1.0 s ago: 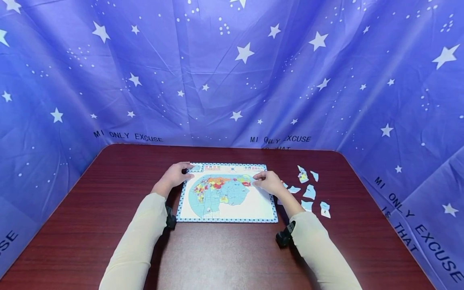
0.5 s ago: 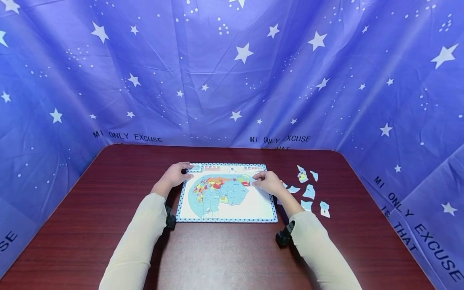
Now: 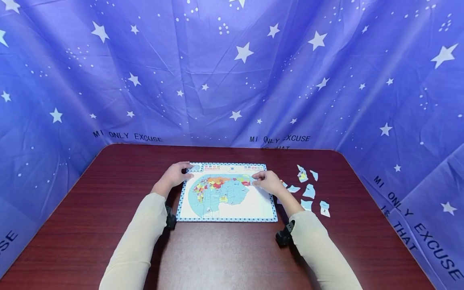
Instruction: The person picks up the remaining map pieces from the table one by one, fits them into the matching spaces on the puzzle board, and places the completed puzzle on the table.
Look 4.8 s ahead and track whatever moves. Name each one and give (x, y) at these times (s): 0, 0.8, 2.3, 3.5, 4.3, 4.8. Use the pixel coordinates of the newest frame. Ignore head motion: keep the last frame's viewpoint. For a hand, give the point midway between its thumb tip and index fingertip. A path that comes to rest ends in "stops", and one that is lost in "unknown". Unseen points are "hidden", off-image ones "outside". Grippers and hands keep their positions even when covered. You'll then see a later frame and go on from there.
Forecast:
right hand: (256, 181) (256, 181) (264, 175) (301, 172) (309, 177) (309, 177)

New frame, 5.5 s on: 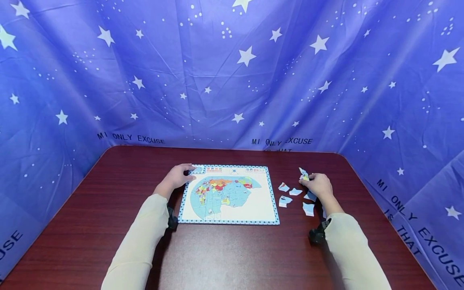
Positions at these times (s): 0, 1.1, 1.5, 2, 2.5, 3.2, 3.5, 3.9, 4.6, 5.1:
blue map puzzle piece with yellow patch: (304, 176) (301, 173) (298, 174) (294, 175) (291, 175) (287, 176) (284, 178) (282, 179) (276, 182) (273, 186)
right hand: (308, 182) (307, 178) (305, 177) (301, 178) (298, 179) (293, 180) (290, 182) (289, 184) (282, 187) (278, 190)

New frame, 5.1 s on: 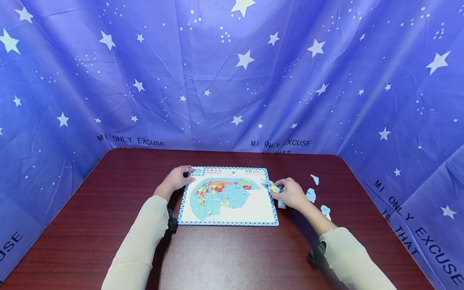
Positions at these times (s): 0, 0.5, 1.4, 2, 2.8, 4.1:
blue map puzzle piece with yellow patch: (272, 187) (267, 191) (262, 196) stops
right hand: (277, 191) (272, 195) (267, 201) (264, 202) stops

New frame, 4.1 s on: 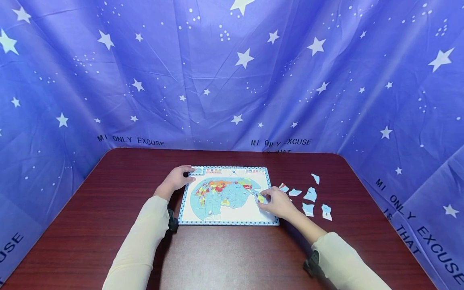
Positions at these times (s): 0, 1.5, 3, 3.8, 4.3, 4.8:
right hand: (263, 201) (258, 196) stops

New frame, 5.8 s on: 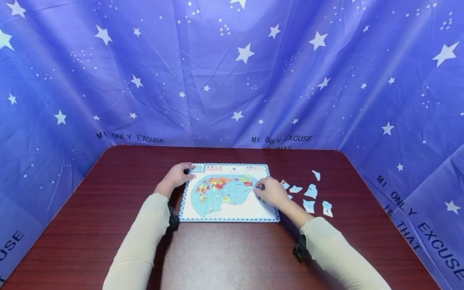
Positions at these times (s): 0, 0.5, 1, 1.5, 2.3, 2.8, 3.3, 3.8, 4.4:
right hand: (258, 190) (265, 187) (274, 185) (282, 184) (292, 184) (298, 184) (303, 185) (306, 186) (311, 186)

